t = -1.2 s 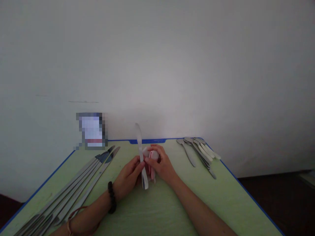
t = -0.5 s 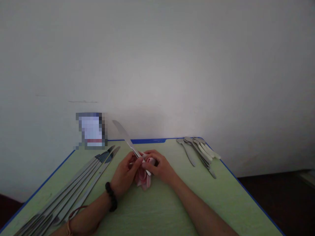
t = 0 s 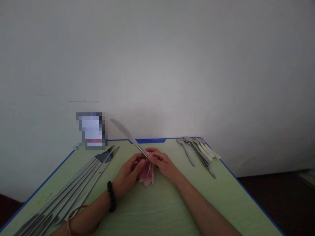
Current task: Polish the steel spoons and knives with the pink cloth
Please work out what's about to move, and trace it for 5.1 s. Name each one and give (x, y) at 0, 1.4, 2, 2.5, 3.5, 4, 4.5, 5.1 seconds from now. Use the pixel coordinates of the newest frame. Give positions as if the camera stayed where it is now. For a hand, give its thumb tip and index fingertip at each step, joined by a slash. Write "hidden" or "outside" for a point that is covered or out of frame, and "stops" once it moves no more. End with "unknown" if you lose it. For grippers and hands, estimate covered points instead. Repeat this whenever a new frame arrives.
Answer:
steel table knife: (135, 143) (153, 150) (176, 162) (179, 161) (185, 161) (185, 162) (190, 164) (190, 164)
pink and white cloth: (147, 172) (145, 186) (144, 185) (146, 185) (145, 185) (145, 186) (140, 181) (144, 172)
left hand: (146, 159)/(147, 156) (146, 169)/(148, 170) (146, 169)/(148, 171) (147, 170)/(147, 171) (147, 170)/(147, 171) (147, 170)/(148, 171) (133, 157)/(136, 152) (105, 174)/(100, 174)
right hand: (149, 156)/(146, 162) (154, 154)/(153, 158) (176, 169)/(165, 160) (181, 169)/(171, 158) (185, 167)/(177, 158) (179, 165)/(173, 156) (148, 173)/(149, 163) (153, 165)/(152, 158)

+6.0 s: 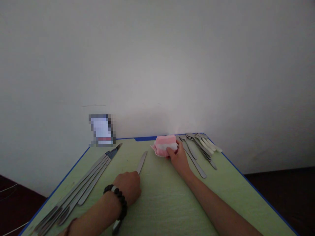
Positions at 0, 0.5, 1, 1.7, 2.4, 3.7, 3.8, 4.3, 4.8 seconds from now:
steel table knife: (133, 185) (146, 176) (142, 168) (144, 167) (141, 160) (147, 156) (148, 157) (155, 157) (156, 161)
pink and white cloth: (165, 146) (171, 143) (155, 145) (155, 147) (149, 147) (149, 147) (149, 148) (158, 145) (159, 146)
left hand: (134, 183)/(134, 182) (150, 168)/(150, 177) (146, 159)/(149, 167) (149, 158)/(150, 170) (145, 155)/(144, 166) (151, 159)/(150, 167) (152, 160)/(151, 170) (154, 166)/(156, 172) (157, 173)/(158, 174)
right hand: (169, 147)/(172, 141) (171, 148)/(172, 142) (154, 149)/(150, 147) (155, 147)/(153, 143) (165, 141)/(155, 144) (154, 145)/(151, 146) (153, 146)/(151, 148) (162, 139)/(156, 146) (162, 139)/(159, 144)

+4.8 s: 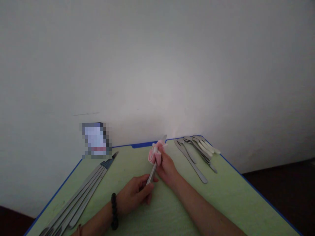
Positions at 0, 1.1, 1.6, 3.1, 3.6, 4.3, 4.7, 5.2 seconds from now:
steel table knife: (154, 169) (154, 160) (154, 157) (152, 157) stops
pink and white cloth: (157, 153) (151, 158) (150, 157) (148, 160) stops
left hand: (156, 182)/(158, 183) (152, 175)/(153, 186) (150, 172)/(149, 180) (150, 172)/(149, 185) (152, 174)/(151, 189) (152, 176)/(149, 190) (151, 174)/(153, 188) (152, 174)/(152, 189)
right hand: (159, 146)/(157, 151) (155, 148)/(148, 159) (149, 155)/(148, 157) (145, 158)/(147, 169) (144, 159)/(148, 170) (146, 155)/(149, 166) (144, 159)/(147, 170) (144, 158)/(148, 169)

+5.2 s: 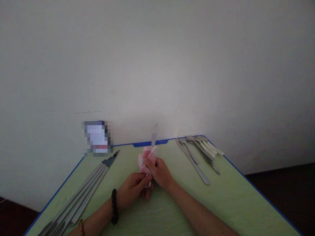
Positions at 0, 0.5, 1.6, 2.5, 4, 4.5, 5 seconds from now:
steel table knife: (151, 157) (153, 160) (152, 165) (147, 168) (145, 173) (148, 170) (151, 173)
pink and white cloth: (147, 159) (149, 158) (157, 152) (151, 153) (150, 158) (153, 155) (155, 154)
left hand: (153, 174)/(152, 189) (154, 176)/(147, 193) (153, 174)/(149, 187) (150, 168)/(147, 182) (152, 170)/(146, 186) (151, 170)/(147, 185) (152, 174)/(146, 190)
right hand: (144, 158)/(148, 169) (147, 154)/(150, 165) (158, 147)/(154, 156) (149, 155)/(148, 160) (150, 157)/(149, 155) (156, 148)/(152, 150) unknown

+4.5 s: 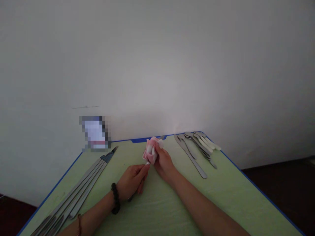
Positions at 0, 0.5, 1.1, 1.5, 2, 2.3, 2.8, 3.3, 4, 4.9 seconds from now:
steel table knife: (147, 165) (150, 167) (149, 171) (145, 171) (151, 178) (148, 174) (155, 168) (152, 151) (153, 150) (152, 161)
pink and white cloth: (152, 150) (154, 149) (157, 148) (148, 154) (160, 147) (149, 152) (162, 146) (150, 152) (148, 153) (154, 148)
left hand: (150, 164)/(146, 179) (151, 168)/(145, 184) (154, 173)/(145, 187) (150, 168)/(146, 184) (155, 184)/(145, 197) (152, 172)/(149, 188) (148, 188)/(151, 191) (149, 166)/(148, 175) (149, 165)/(149, 172) (150, 168)/(147, 183)

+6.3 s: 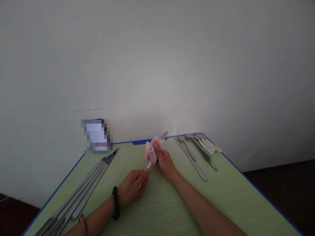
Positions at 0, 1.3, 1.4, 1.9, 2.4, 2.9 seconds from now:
steel table knife: (150, 165) (149, 167) (149, 168) (146, 165) (145, 165) (150, 172)
pink and white cloth: hidden (157, 146) (160, 147) (153, 149) (151, 152) (169, 144)
left hand: (150, 168)/(144, 185) (152, 170)/(144, 186) (152, 171)/(143, 187) (149, 166)/(145, 180) (147, 166)/(143, 184) (153, 174)/(146, 188)

